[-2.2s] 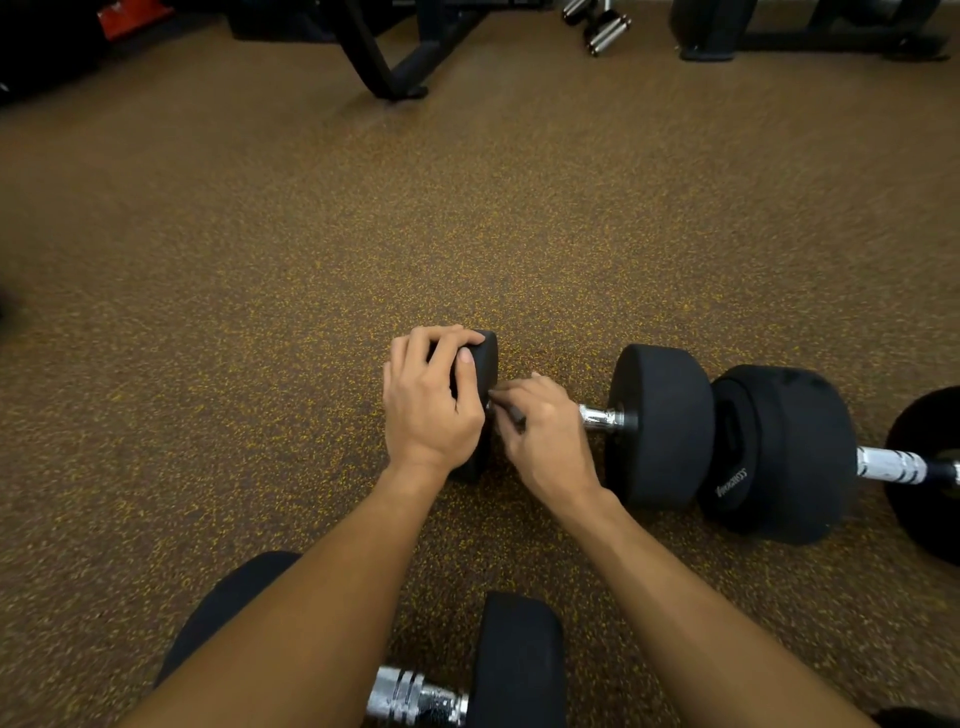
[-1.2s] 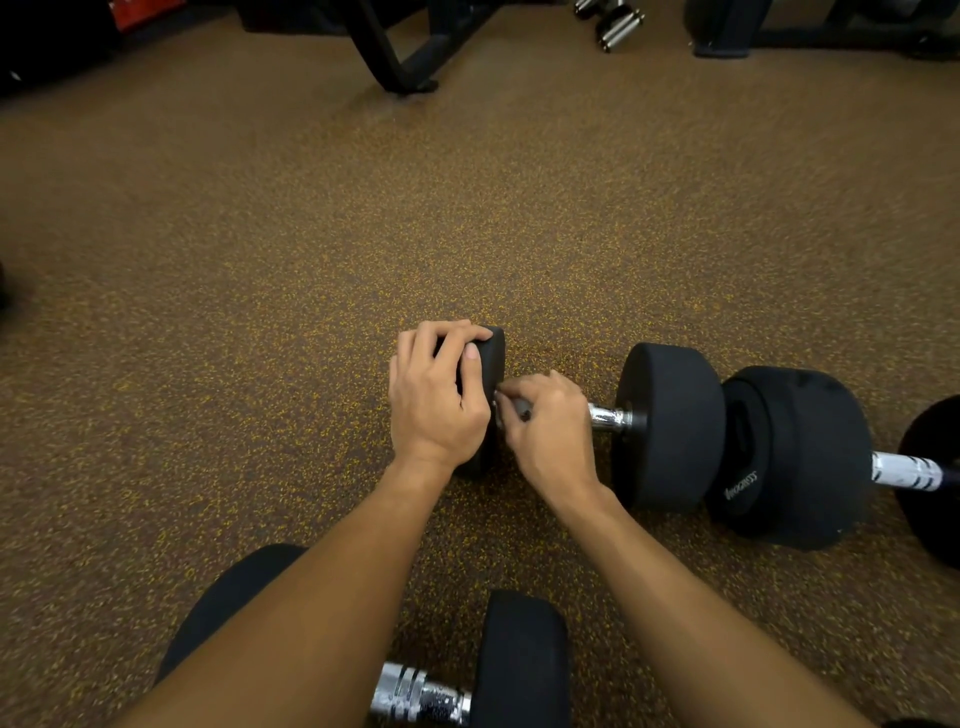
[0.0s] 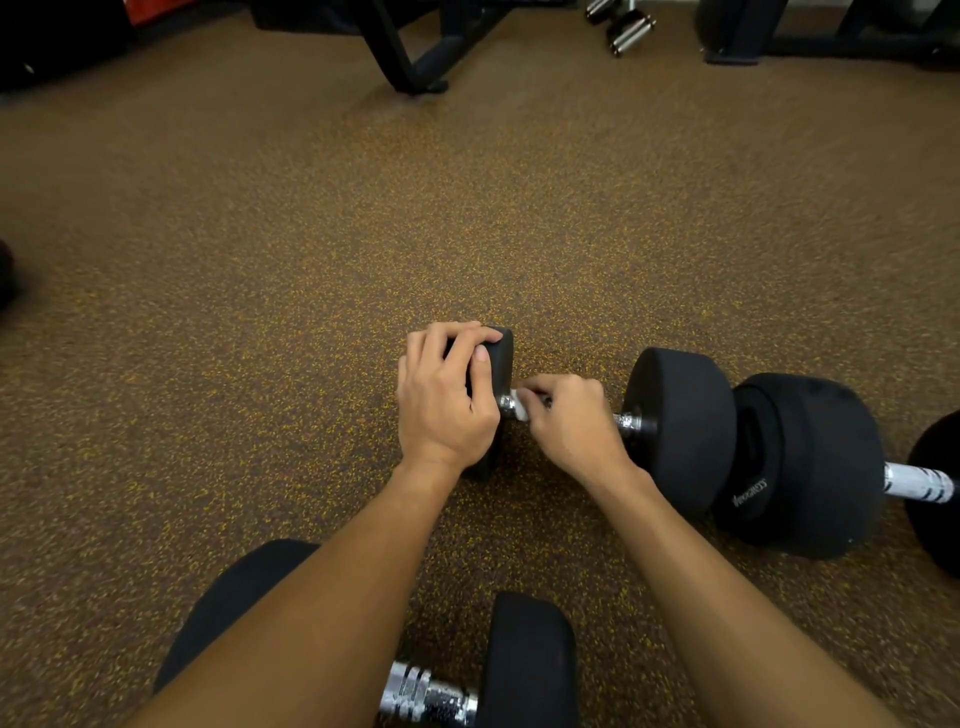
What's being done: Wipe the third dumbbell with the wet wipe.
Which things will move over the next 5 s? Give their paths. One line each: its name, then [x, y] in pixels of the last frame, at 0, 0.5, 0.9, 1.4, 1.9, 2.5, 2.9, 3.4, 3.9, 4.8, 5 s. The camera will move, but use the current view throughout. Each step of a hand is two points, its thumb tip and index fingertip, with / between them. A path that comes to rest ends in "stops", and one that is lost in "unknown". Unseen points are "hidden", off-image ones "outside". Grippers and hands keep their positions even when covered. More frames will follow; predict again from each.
small white wet wipe: [519, 405] [519, 403] [519, 403] [508, 401] [518, 409] [512, 397] [509, 404] [506, 405] [539, 409] [506, 403] [524, 408]
right hand: [524, 388]/[514, 391] [522, 383]/[520, 393] [518, 384]/[521, 400] [514, 415]/[513, 404] [531, 416]/[531, 414] [522, 410]/[522, 400] [520, 401]/[516, 396] [512, 403]/[509, 398] [542, 401]/[535, 389] [517, 419]/[512, 400] [531, 421]/[529, 402]

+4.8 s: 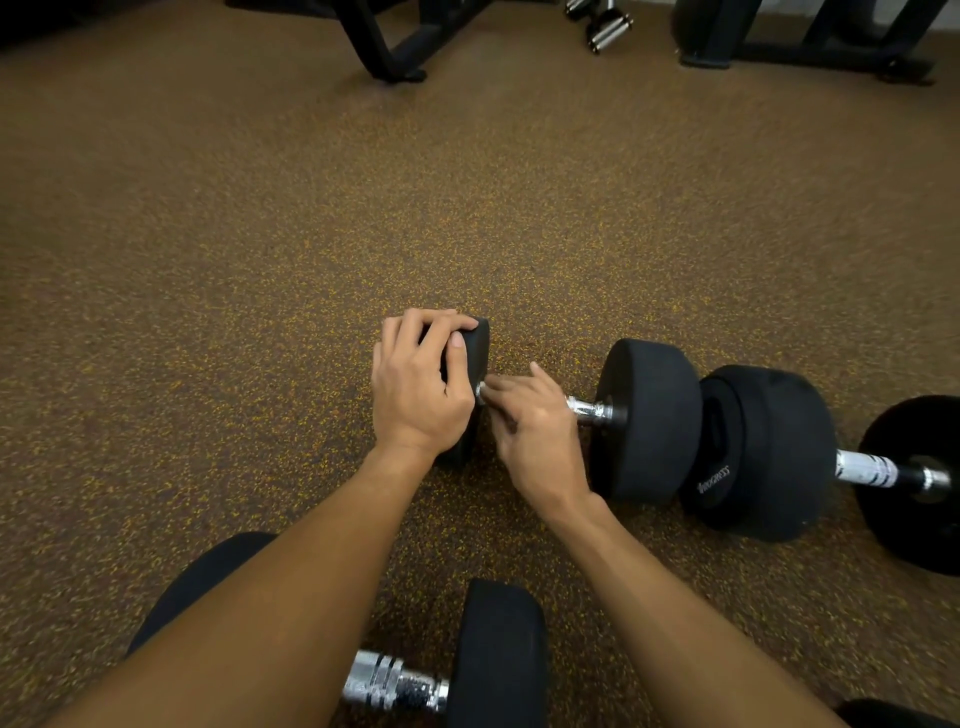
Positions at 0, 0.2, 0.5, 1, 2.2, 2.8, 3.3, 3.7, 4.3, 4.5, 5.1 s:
small white wet wipe: [482, 393] [499, 398] [492, 396] [483, 400] [515, 397] [522, 406] [504, 406] [493, 403] [529, 405] [518, 404] [512, 402]
right hand: [492, 409]/[487, 390] [506, 411]/[504, 392] [497, 408]/[495, 391] [489, 388]/[484, 378] [521, 385]/[510, 381] [530, 401]/[521, 390] [509, 402]/[503, 389] [500, 400]/[493, 385] [531, 414]/[533, 387] [516, 413]/[517, 385] [518, 409]/[520, 383]

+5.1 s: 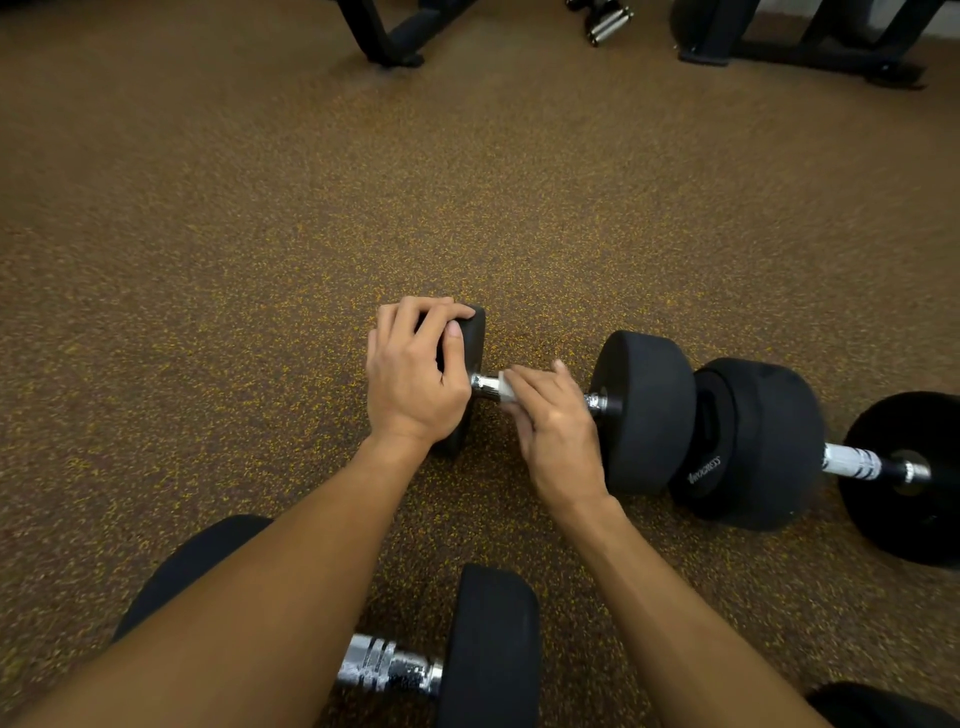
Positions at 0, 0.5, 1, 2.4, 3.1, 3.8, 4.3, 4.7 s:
small white wet wipe: [507, 390] [514, 389] [495, 387] [551, 392] [564, 390] [562, 394] [567, 405] [557, 401]
left hand: [450, 327]/[464, 315] [449, 327]/[463, 315] [449, 329]/[464, 316] [538, 380]/[549, 370] [560, 377]/[557, 386] [560, 383]/[566, 377] [565, 397]/[573, 385] [554, 395]/[558, 380]
right hand: [513, 398]/[515, 372] [516, 391]/[517, 373] [499, 387]/[501, 369] [630, 327]/[624, 323] [635, 333]/[624, 328] stops

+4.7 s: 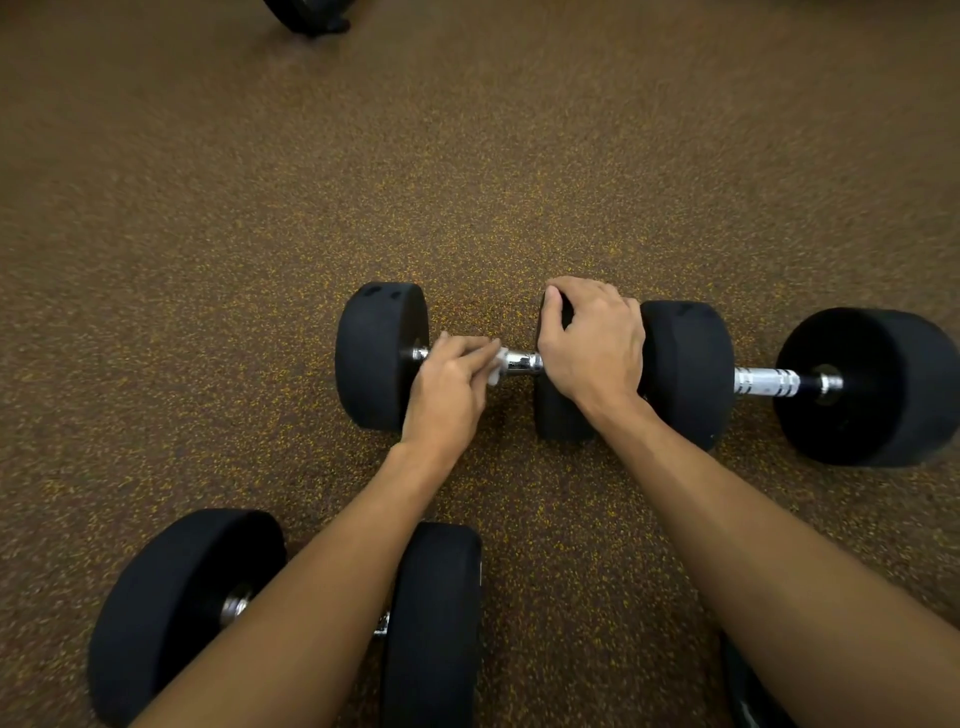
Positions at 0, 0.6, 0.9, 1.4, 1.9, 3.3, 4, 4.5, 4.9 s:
small white wet wipe: [497, 365] [505, 362] [495, 359] [510, 361] [517, 361] [536, 361] [531, 354] [533, 375] [523, 358]
left hand: [492, 359]/[496, 345] [493, 369]/[501, 346] [483, 369]/[482, 344] [499, 371]/[497, 345] [508, 353]/[515, 338] [526, 366]/[532, 359] [522, 342]/[528, 345] [530, 369]/[534, 358] [526, 371]/[519, 366]
right hand: [557, 290]/[553, 284] [557, 288]/[551, 284] [557, 288]/[552, 283] [557, 286]/[552, 281] [577, 278]/[559, 288] [589, 280]/[573, 282] stops

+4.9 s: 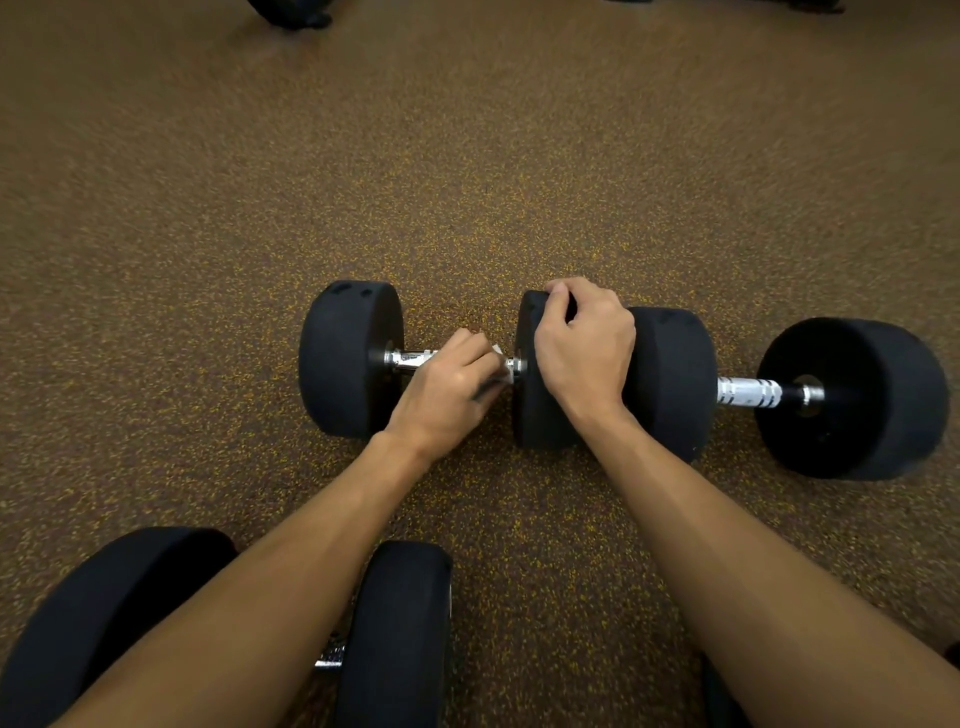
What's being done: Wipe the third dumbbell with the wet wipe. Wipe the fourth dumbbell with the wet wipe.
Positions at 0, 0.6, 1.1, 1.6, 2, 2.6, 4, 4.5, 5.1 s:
small white wet wipe: [499, 365] [508, 372] [513, 377] [501, 373] [461, 359] [298, 394] [158, 680] [163, 662] [168, 659]
left hand: [503, 379]/[496, 373] [501, 373]/[499, 356] [504, 379]/[507, 366] [492, 384]/[494, 366] [468, 356]/[466, 345] [283, 385]/[287, 365] [72, 580]/[123, 558] [120, 554]/[153, 542] [116, 555]/[149, 548]
right hand: [567, 284]/[550, 286] [567, 283]/[548, 287] [566, 284]/[549, 286] [566, 285]/[549, 287] [561, 279]/[545, 286] [346, 369]/[329, 364] [171, 664]/[163, 634] [183, 640]/[189, 616] [157, 659]/[166, 639]

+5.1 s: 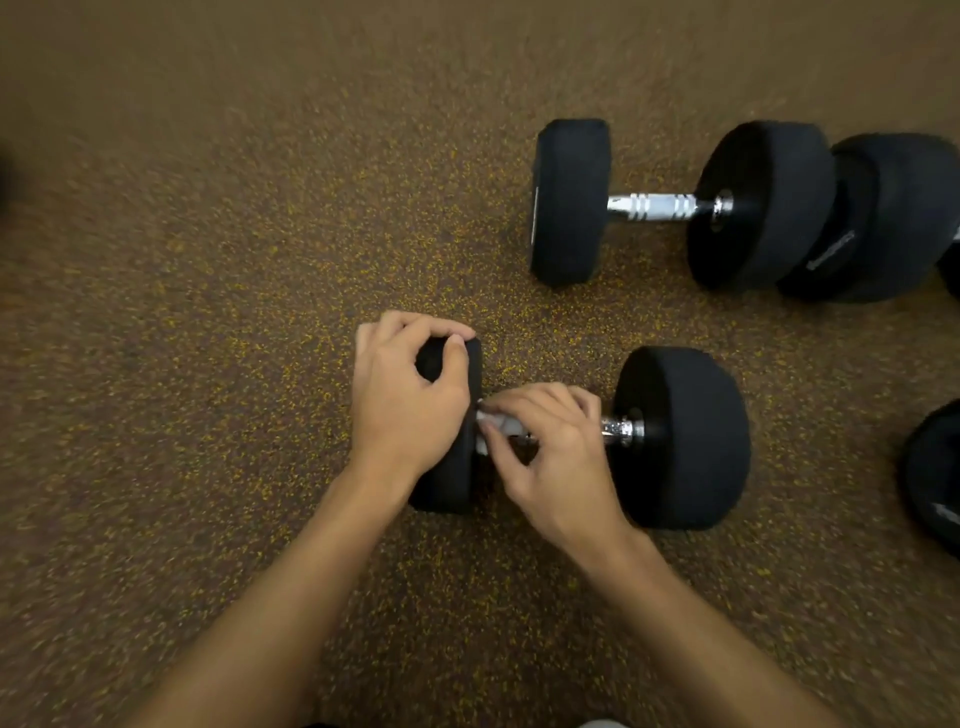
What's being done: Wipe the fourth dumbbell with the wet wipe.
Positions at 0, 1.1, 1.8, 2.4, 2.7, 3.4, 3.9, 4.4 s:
right hand: [486, 425]/[485, 413] [486, 430]/[485, 408] [489, 410]/[482, 404] [489, 399]/[494, 408] [485, 407]/[487, 414] [491, 411]/[486, 407] [508, 424]/[503, 399] [489, 428]/[487, 407]

